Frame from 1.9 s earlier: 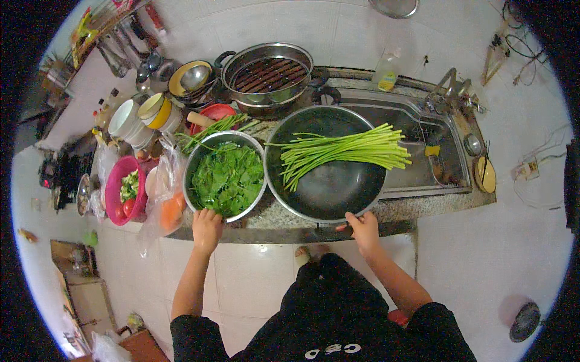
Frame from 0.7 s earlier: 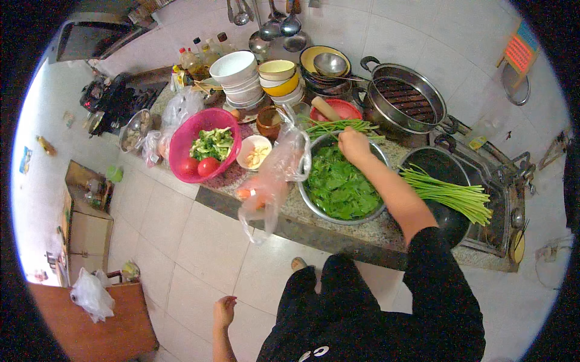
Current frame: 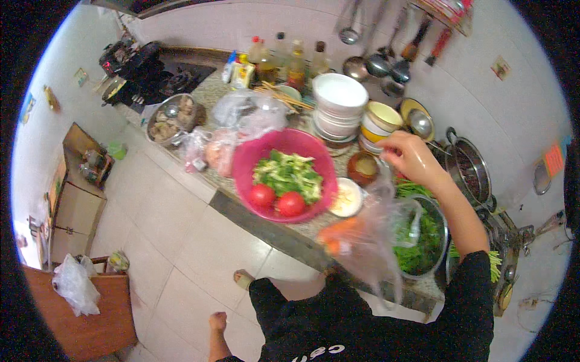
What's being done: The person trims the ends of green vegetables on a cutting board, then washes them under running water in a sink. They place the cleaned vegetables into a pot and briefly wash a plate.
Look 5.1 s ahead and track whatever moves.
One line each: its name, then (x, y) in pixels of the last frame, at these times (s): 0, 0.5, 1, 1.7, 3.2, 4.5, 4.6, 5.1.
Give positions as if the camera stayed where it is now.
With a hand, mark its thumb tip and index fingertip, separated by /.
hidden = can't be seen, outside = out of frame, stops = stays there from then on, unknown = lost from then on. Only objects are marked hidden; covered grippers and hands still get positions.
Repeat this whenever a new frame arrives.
white plate with pink floral rim: hidden hidden (103, 81) (103, 81) (92, 101) (467, 347) (481, 340) (502, 311)
wooden rice paddle: hidden hidden hidden (82, 81) (81, 93) hidden hidden (528, 265)
left hand: (226, 315)/(223, 314) (127, 227)/(121, 217) (112, 264)/(112, 266) (90, 115)/(94, 115) (94, 112)/(92, 117) (438, 317)/(440, 317) (453, 320)/(457, 317) (484, 269)/(487, 259)
right hand: (385, 157)/(381, 146) (157, 198)/(152, 184) (95, 149)/(91, 145) (85, 109)/(86, 109) (95, 121)/(103, 118) outside/(438, 356) (454, 360)/(455, 352) (488, 333)/(487, 328)

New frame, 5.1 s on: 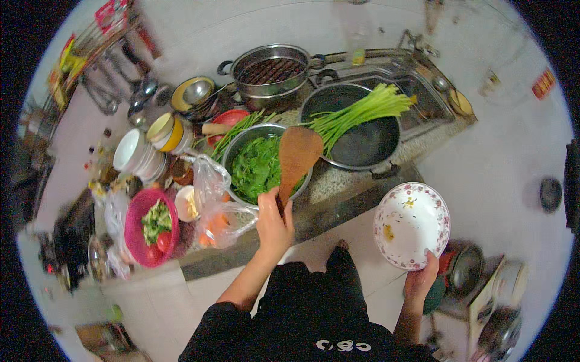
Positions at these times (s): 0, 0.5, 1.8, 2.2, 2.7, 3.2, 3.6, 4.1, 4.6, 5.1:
white plate with pink floral rim: (411, 226) (418, 216) (416, 218) (420, 216) (417, 222) (411, 218) (402, 219) (400, 220) (421, 210) (450, 213)
wooden rice paddle: (294, 167) (156, 217) (238, 248) (148, 274) (158, 221) (173, 187) (180, 187) (171, 193) (171, 197) hidden
clear plastic bag with carrots: (216, 213) (216, 213) (212, 256) (157, 243) stops
left hand: (288, 203)/(278, 190) (170, 222)/(164, 222) (234, 265)/(226, 256) (175, 284)/(161, 281) (153, 245)/(148, 234) (163, 208)/(162, 197) (170, 209)/(169, 196) (168, 211)/(159, 194) (219, 200)/(217, 182) (374, 234)/(368, 212)
right hand: (430, 254)/(428, 245) (436, 233)/(432, 225) (435, 227)/(429, 214) (439, 226)/(432, 213) (435, 235)/(434, 223) (434, 239)/(432, 227) (433, 242)/(430, 230) (432, 244)/(429, 233) (431, 240)/(428, 232) (428, 237)/(428, 229)

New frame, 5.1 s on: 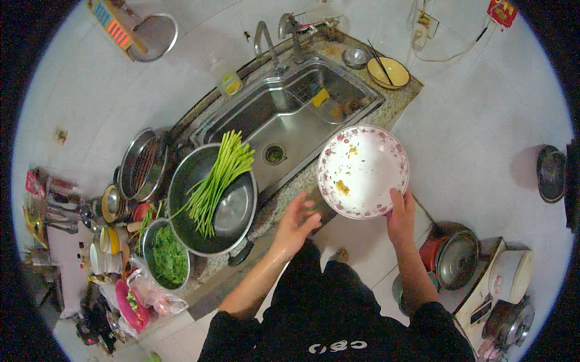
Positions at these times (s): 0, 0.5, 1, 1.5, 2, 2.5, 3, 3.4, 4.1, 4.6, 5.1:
white plate with pink floral rim: (363, 172) (370, 169) (317, 133) (273, 125) (281, 118) (281, 118) (279, 121) (281, 119) (280, 117) (275, 128) (279, 119)
left hand: (318, 216)/(307, 193) (352, 176)/(339, 162) (294, 153)/(299, 149) (268, 148)/(267, 144) (271, 135)/(259, 130) (286, 142)/(285, 138) (290, 131)/(271, 120) (306, 123)/(292, 108) (291, 149)/(275, 142) (276, 142)/(273, 141) (267, 132)/(267, 134)
right hand: (392, 191)/(391, 181) (393, 185)/(393, 174) (348, 122)/(342, 122) (285, 94)/(275, 87) (293, 95)/(294, 102) (287, 97)/(291, 102) (279, 98)/(288, 104) (282, 96)/(290, 104) (281, 92)/(286, 97) (284, 89)/(282, 88) (279, 101)/(274, 94)

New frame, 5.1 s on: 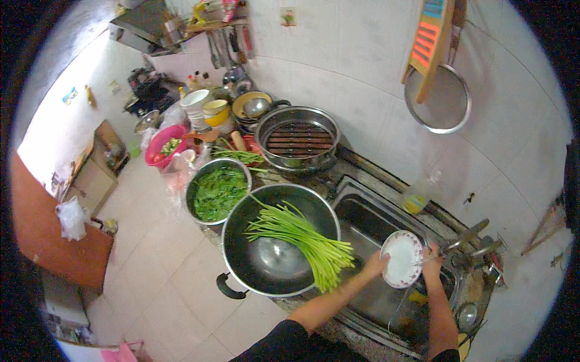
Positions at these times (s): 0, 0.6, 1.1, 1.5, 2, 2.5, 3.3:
left hand: (386, 254)/(384, 252) (379, 249)/(381, 255) (383, 264)/(379, 258) (409, 246)/(407, 238) (395, 252)/(389, 252) (391, 264)/(391, 259) (387, 249)/(384, 250)
right hand: (418, 252)/(423, 243) (393, 287)/(390, 277) (417, 270)/(414, 268) (413, 275)/(414, 273) (421, 276)/(422, 273) (423, 276)/(423, 273) (411, 260)/(409, 261)

